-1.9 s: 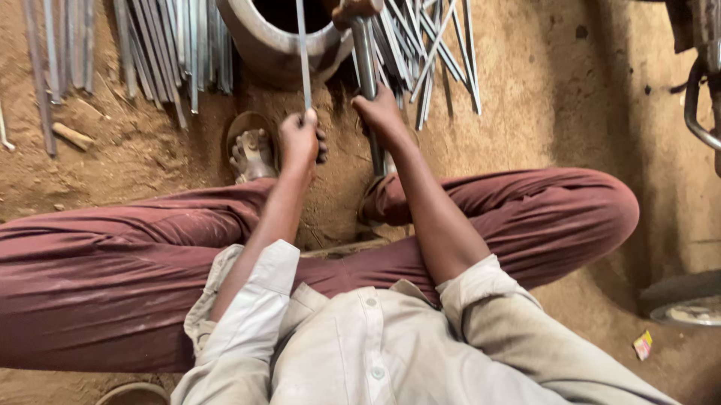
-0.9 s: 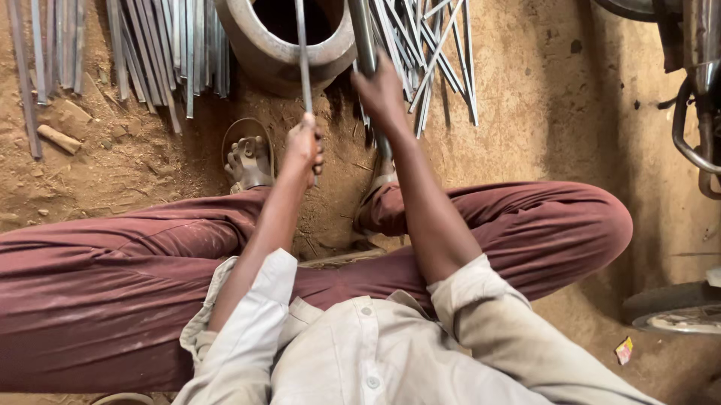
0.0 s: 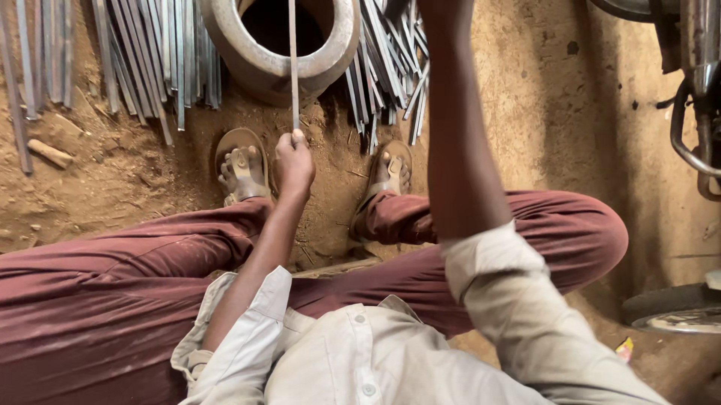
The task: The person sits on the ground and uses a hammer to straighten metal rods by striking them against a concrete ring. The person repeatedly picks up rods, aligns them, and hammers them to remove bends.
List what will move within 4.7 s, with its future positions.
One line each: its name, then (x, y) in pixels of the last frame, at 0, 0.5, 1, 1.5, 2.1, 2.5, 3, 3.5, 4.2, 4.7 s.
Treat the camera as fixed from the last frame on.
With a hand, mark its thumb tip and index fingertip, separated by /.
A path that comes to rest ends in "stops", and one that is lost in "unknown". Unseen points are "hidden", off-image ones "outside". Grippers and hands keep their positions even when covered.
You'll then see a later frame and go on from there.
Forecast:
hammer with steel pipe handle: (364, 36) (368, 22) (363, 38) (359, 53) (360, 67) (385, 77) (470, 127) (441, 129) (423, 120) outside
thin square metal rod: (294, 62) (292, 60) (291, 60) (298, 76) (300, 69) (315, 53) (312, 30) (312, 51) (304, 58) (297, 57)
left hand: (297, 127)/(301, 144) (298, 133)/(299, 147) (302, 130)/(297, 144) (303, 131)/(317, 147) (312, 107)/(321, 110) (336, 100)/(337, 101) outside (204, 88)/(203, 92) (316, 152)/(312, 150) (304, 137)/(312, 148)

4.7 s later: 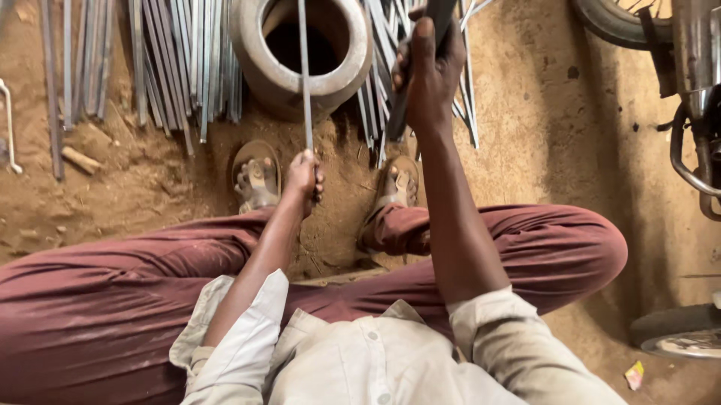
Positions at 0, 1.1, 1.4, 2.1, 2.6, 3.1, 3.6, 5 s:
hammer with steel pipe handle: (428, 28) (349, 42) (407, 28) (406, 29) (407, 30) (383, 54) (390, 99) (378, 91)
thin square metal rod: (305, 79) (299, 79) (306, 78) (307, 77) (309, 80) (311, 72) (318, 93) (310, 84)
left hand: (309, 155)/(317, 166) (304, 146)/(314, 161) (315, 153)/(318, 161) (319, 144)/(319, 160) (320, 142)/(320, 153) (313, 141)/(318, 154) (315, 118)/(335, 116) (314, 123)/(323, 141)
right hand: (422, 30)/(409, 18) (347, 60)/(353, 59) (407, 17)/(390, 24) (405, 26)/(394, 45) (413, 36)/(392, 40) (376, 53)/(376, 73) (385, 100)/(385, 119) (368, 95)/(367, 109)

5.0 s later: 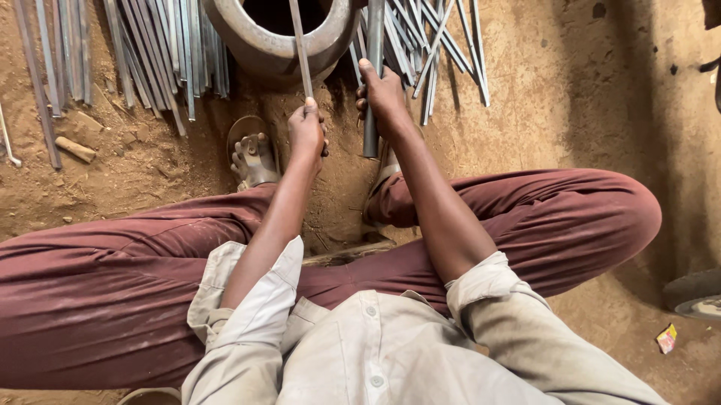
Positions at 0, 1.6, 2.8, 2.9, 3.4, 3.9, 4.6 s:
hammer with steel pipe handle: (374, 56) (377, 53) (464, 146) (453, 169) (433, 149) (411, 152) (409, 158)
thin square metal rod: (302, 54) (309, 60) outside (331, 5) outside (293, 42) (306, 59)
left hand: (310, 97)/(320, 116) (313, 78)/(321, 83) outside outside outside (308, 127)/(301, 121) (325, 125)/(324, 126)
right hand: (363, 62)/(363, 78) (369, 52)/(372, 62) (455, 146)/(447, 165) (445, 165)/(440, 175) (433, 148)/(422, 158) (414, 154)/(401, 161) (409, 156)/(399, 167)

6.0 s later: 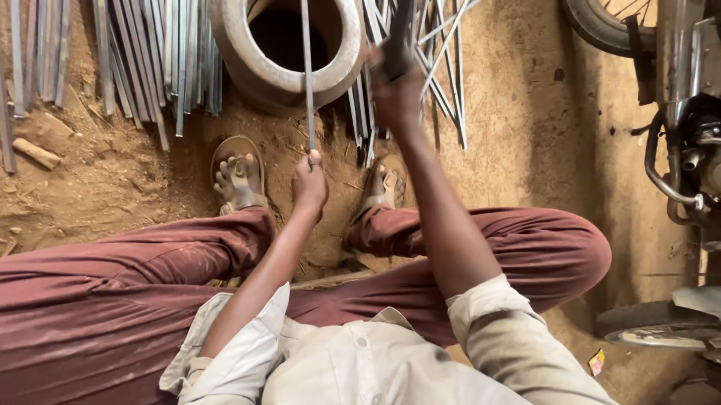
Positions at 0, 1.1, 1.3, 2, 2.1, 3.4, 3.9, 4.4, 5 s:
hammer with steel pipe handle: (398, 39) (377, 99) (376, 100) (352, 56) (373, 60) (360, 63) (407, 62) (395, 70) (374, 90)
thin square metal rod: (309, 79) (320, 83) (312, 78) (316, 83) (322, 87) (318, 75) (306, 53) (306, 51) (298, 49)
left hand: (317, 161)/(322, 163) (317, 136)/(328, 150) (315, 143)/(324, 160) (310, 139)/(321, 159) (310, 138)/(322, 158) (321, 141)/(327, 155) (307, 94)/(317, 114) (311, 91)/(320, 114) (300, 93)/(310, 111)
right hand: (372, 48)/(374, 58) (365, 128)/(371, 124) (360, 127)/(368, 123) (358, 92)/(360, 73) (358, 89)/(361, 81) (349, 90)/(348, 80) (378, 83)/(382, 72) (378, 100)/(381, 94) (364, 127)/(369, 113)

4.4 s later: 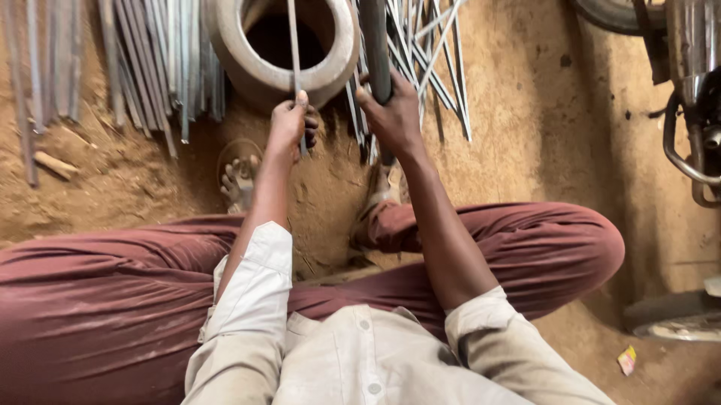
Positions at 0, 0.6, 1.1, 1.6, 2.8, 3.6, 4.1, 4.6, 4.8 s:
hammer with steel pipe handle: (377, 62) (362, 84) (367, 96) (368, 95) (369, 97) (368, 94) (368, 92) (368, 98) (367, 98)
left hand: (303, 92)/(313, 114) (293, 95)/(304, 112) (287, 101)/(296, 111) (306, 110)/(292, 113) (301, 107)/(297, 109) (302, 107)/(300, 110) (313, 113)/(301, 115) (301, 103)/(297, 114) (304, 108)/(300, 112)
right hand: (363, 92)/(366, 87) (355, 122)/(359, 108) (357, 123)/(364, 118) stops

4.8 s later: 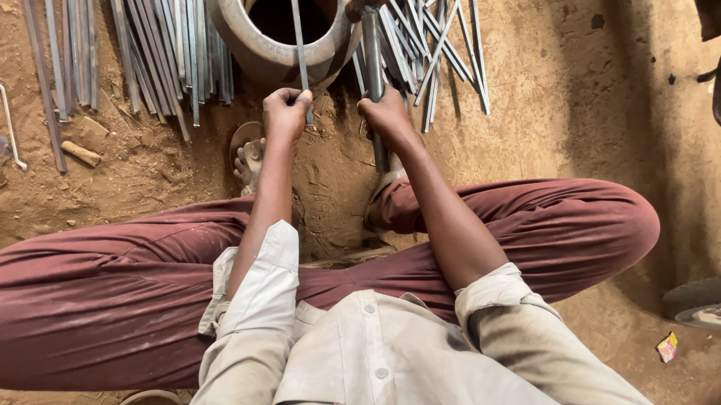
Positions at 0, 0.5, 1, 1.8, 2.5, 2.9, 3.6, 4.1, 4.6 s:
hammer with steel pipe handle: (374, 79) (375, 78) (375, 79) (375, 78) (374, 79) (370, 75) (371, 102) outside outside
thin square metal rod: (300, 39) (297, 42) (297, 46) (290, 46) (291, 47) (288, 37) (288, 18) (282, 5) (270, 9)
left hand: (310, 92)/(306, 96) (303, 91)/(307, 95) (300, 92)/(307, 95) (295, 84)/(302, 89) (301, 86)/(303, 89) (303, 82)/(301, 88) (310, 100)/(307, 105) (300, 92)/(311, 100) (299, 110)/(308, 121)
right hand: (361, 109)/(368, 101) (362, 108)/(368, 101) (362, 109)/(367, 101) (362, 108)/(367, 102) (362, 107)/(367, 99) (357, 107)/(366, 96) (353, 119)/(360, 123) (362, 20)/(363, 23) (351, 24)/(347, 51)

